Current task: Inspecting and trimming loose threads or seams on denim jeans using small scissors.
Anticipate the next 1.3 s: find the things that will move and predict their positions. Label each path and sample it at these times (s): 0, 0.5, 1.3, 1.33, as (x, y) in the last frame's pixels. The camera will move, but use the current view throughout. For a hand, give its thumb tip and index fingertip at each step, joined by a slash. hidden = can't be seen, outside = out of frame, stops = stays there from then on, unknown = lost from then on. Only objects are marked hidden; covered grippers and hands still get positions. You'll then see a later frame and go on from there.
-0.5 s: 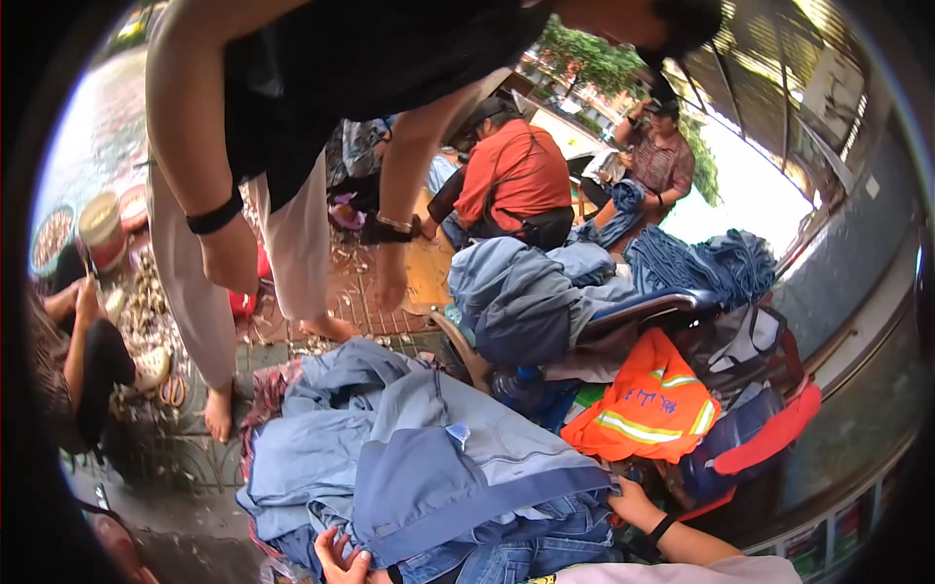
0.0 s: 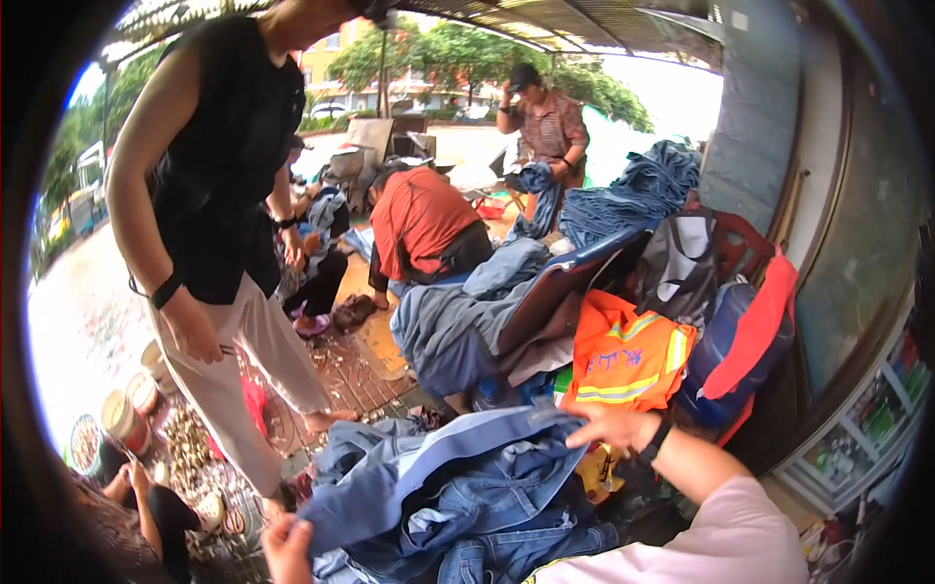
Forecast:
blue denim jeans with wide waistband: (424, 467) (381, 335) (444, 368) (440, 370)
left hand: (297, 523)/(299, 516) (166, 341)/(158, 284) (353, 403)/(332, 319) (409, 403)/(380, 320)
right hand: (568, 441)/(549, 416) (565, 183)/(546, 171) (500, 167)/(470, 160) (489, 171)/(460, 165)

